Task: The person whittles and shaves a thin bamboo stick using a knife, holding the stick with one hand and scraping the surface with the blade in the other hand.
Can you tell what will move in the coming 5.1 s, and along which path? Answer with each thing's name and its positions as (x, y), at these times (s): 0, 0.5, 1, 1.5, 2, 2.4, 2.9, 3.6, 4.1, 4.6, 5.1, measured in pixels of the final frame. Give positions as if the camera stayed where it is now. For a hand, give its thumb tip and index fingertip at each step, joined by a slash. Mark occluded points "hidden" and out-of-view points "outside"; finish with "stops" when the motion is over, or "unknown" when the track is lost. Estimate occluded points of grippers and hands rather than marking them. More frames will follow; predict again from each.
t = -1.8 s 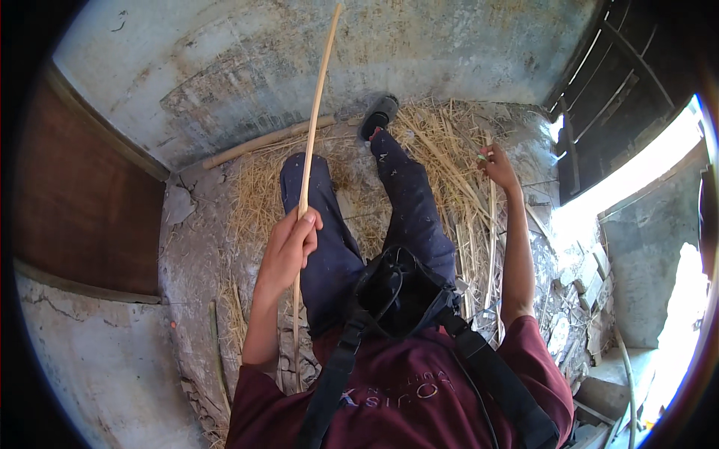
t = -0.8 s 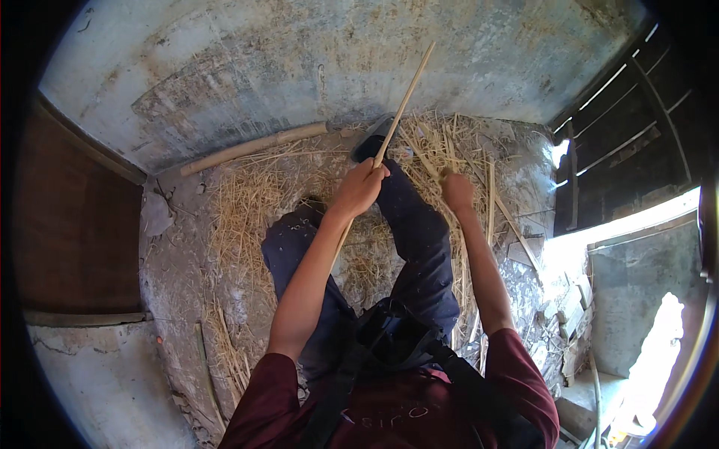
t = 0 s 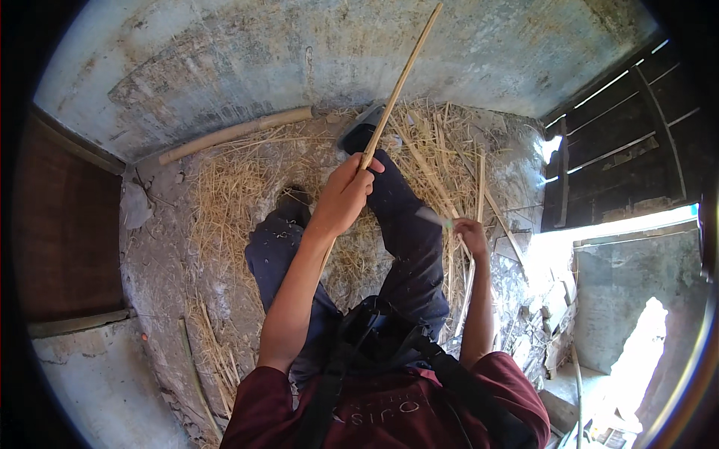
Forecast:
thin bamboo stick: (370, 152) (372, 151) (385, 148) (375, 155) (400, 152) (412, 173) (420, 178) (415, 176) (416, 177) (413, 173) (411, 172)
green-handled knife: (443, 221) (446, 223) (455, 234) (457, 209) (475, 202) (441, 206) (409, 202) (394, 214) (392, 221) (394, 212) (395, 206)
left hand: (370, 173)/(380, 173) (371, 173)/(381, 173) (369, 176)/(382, 173) (371, 177)/(388, 180) (380, 191)/(398, 201) (393, 203)/(404, 212) (404, 215)/(404, 210) (396, 227)/(402, 174) (390, 233)/(399, 176) (395, 223)/(401, 174) (395, 212)/(402, 175)
right hand: (464, 222)/(461, 220) (459, 226)/(456, 217) (464, 235)/(463, 223) (469, 219)/(461, 211) (461, 220)/(456, 206) (442, 221)/(439, 203) (412, 214)/(421, 201) (395, 228)/(414, 206) (392, 235)/(420, 184) (395, 228)/(419, 180) (395, 222)/(419, 178)

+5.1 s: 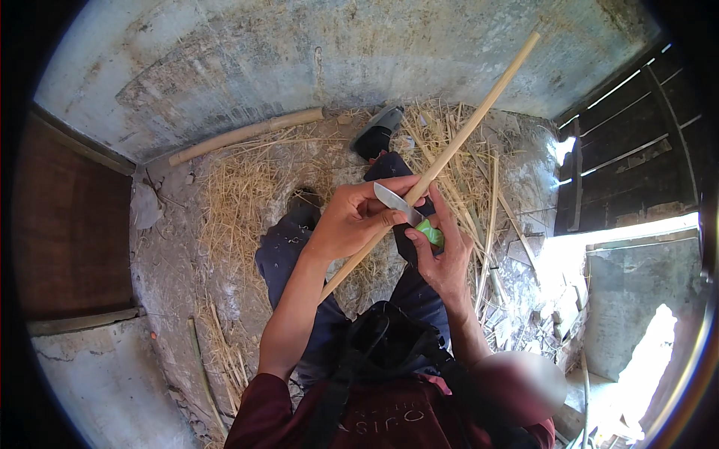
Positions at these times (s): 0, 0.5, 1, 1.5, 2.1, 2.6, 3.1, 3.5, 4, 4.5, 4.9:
thin bamboo stick: (427, 178) (427, 176) (426, 177) (419, 177) (420, 174) (422, 171) (425, 183) (421, 180) (423, 178) (422, 170) (416, 161)
green-handled knife: (410, 213) (409, 210) (411, 208) (409, 208) (411, 202) (411, 192) (556, 153) (430, 204) (404, 215) (402, 199) (399, 194)
left hand: (409, 221)/(418, 182) (410, 215)/(418, 181) (411, 213)/(418, 179) (406, 220)/(408, 229) (401, 195)/(401, 232) (406, 193)/(396, 229) (403, 210)/(385, 240) (408, 219)/(397, 231) (400, 218)/(384, 248) (402, 199)/(379, 237) (395, 192)/(378, 232)
right hand: (409, 229)/(435, 185) (409, 228)/(434, 184) (411, 225)/(436, 181) (413, 223)/(426, 210) (416, 218)/(425, 213) (416, 213)/(427, 210) (530, 169)/(528, 178) (430, 219)/(446, 215) (409, 231)/(421, 222) (416, 218)/(427, 209) (413, 210)/(422, 207)

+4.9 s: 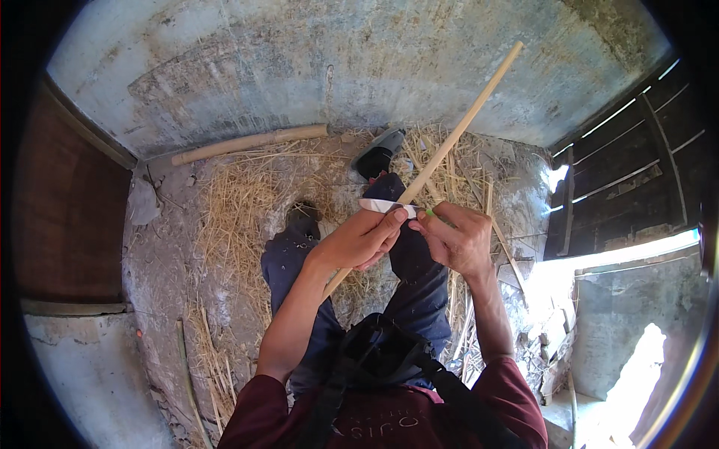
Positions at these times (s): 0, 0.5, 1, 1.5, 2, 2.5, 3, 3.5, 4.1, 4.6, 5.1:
green-handled knife: (403, 210) (402, 206) (401, 205) (398, 215) (396, 209) (395, 208) (392, 208) (444, 188) (415, 226) (402, 225) (399, 231)
left hand: (401, 208)/(382, 245) (395, 203)/(387, 240) (395, 204)/(372, 244) (391, 210)/(375, 248) (394, 208)/(403, 239) (391, 204)/(394, 237) (389, 204)/(391, 231) (405, 218)/(404, 237) (401, 224)/(404, 235) (400, 220)/(413, 218) (402, 226)/(417, 224)
right hand: (415, 225)/(424, 223) (419, 220)/(418, 218) (420, 217)/(418, 212) (404, 230)/(412, 228) (411, 224)/(415, 220) (406, 224)/(410, 222) (405, 222)/(408, 221) (445, 204)/(455, 198) (419, 231)/(424, 210) (413, 232)/(415, 215) (405, 233)/(416, 215)

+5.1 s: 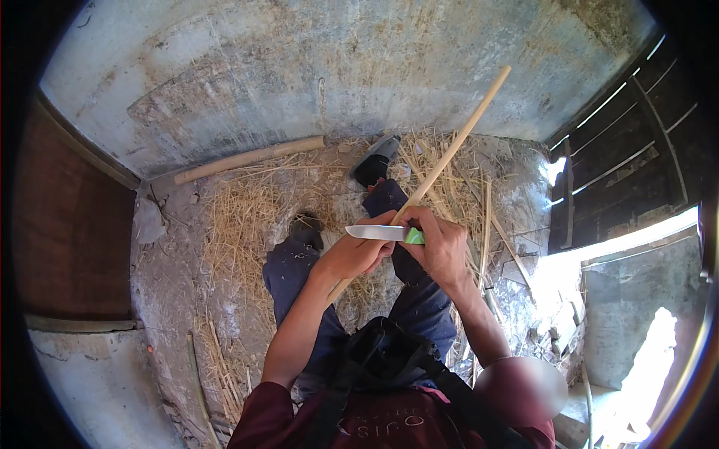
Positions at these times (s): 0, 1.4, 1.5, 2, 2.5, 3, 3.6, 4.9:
green-handled knife: (393, 233) (402, 227) (403, 227) (402, 220) (400, 218) (401, 216) (415, 228) (406, 229)
left hand: (395, 228)/(410, 226) (400, 225)/(396, 247) (400, 224)/(397, 247) (403, 217)/(400, 241) (401, 213)/(388, 245) (404, 217)/(392, 241) (418, 243)/(409, 241) (411, 236)/(415, 240)
right hand: (399, 235)/(408, 217) (409, 243)/(414, 238) (410, 242)/(415, 238) (412, 236)/(418, 234) (411, 235)/(414, 233) (425, 224)/(426, 227) (428, 239)/(432, 234) (427, 239)/(426, 235)

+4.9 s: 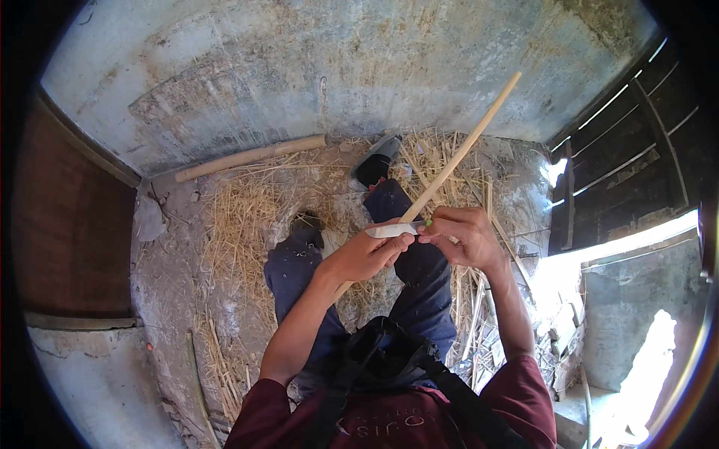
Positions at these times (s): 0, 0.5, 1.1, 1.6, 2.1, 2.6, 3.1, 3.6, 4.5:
thin bamboo stick: (426, 196) (424, 194) (424, 195) (447, 223) (436, 209) (433, 217) (426, 204) (424, 205) (417, 216)
green-handled knife: (408, 229) (405, 226) (406, 226) (420, 194) (431, 226) (416, 231) (410, 224) (409, 224) (460, 223)
left hand: (412, 236)/(416, 240) (411, 232)/(416, 236) (411, 233)/(418, 233) (425, 250)/(416, 261) (416, 240)/(415, 250) (414, 248)/(415, 248) (409, 239)/(407, 235) (410, 240)/(403, 240) (399, 248)/(393, 245)
right hand: (428, 239)/(428, 235) (430, 237)/(427, 232) (432, 236)/(427, 231) (443, 207)/(443, 204) (438, 239)/(446, 224) (425, 244)/(432, 232) (414, 235)/(419, 230) (418, 236)/(420, 231) (463, 233)/(467, 229)

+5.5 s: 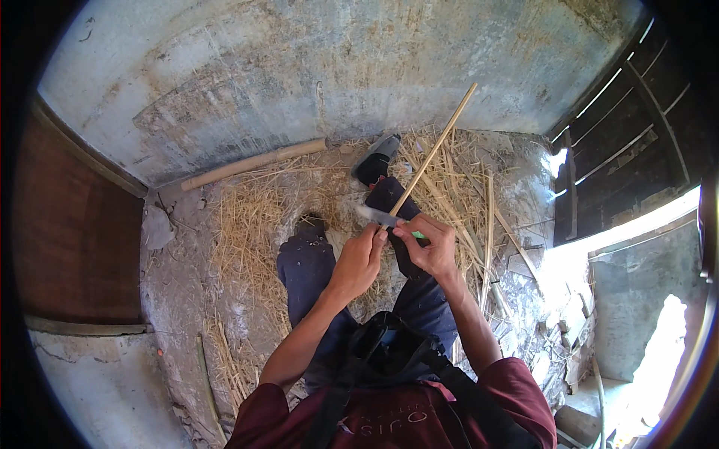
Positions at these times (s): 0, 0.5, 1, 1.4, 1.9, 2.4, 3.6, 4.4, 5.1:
thin bamboo stick: (397, 208) (398, 215) (383, 213) (386, 220) (386, 214) (386, 211) (363, 208) (384, 222) (385, 231)
green-handled knife: (394, 222) (419, 214) (381, 234) (451, 154) (388, 241) (386, 235) (357, 223) (385, 248) (394, 220)
left hand: (384, 234)/(380, 236) (383, 246)/(374, 251) (368, 252)/(361, 253) (369, 254)/(361, 259) (363, 250)/(364, 268) (373, 256)/(367, 263) (355, 260)/(345, 266) (380, 267)/(379, 276) (384, 268)/(378, 272)
right hand: (406, 225)/(410, 222) (425, 222)/(429, 220) (392, 239)/(395, 236) (449, 161)/(453, 164) (401, 237)/(402, 220) (397, 241)/(389, 230) (377, 215)/(374, 202) (398, 251)/(392, 240) (404, 228)/(396, 219)

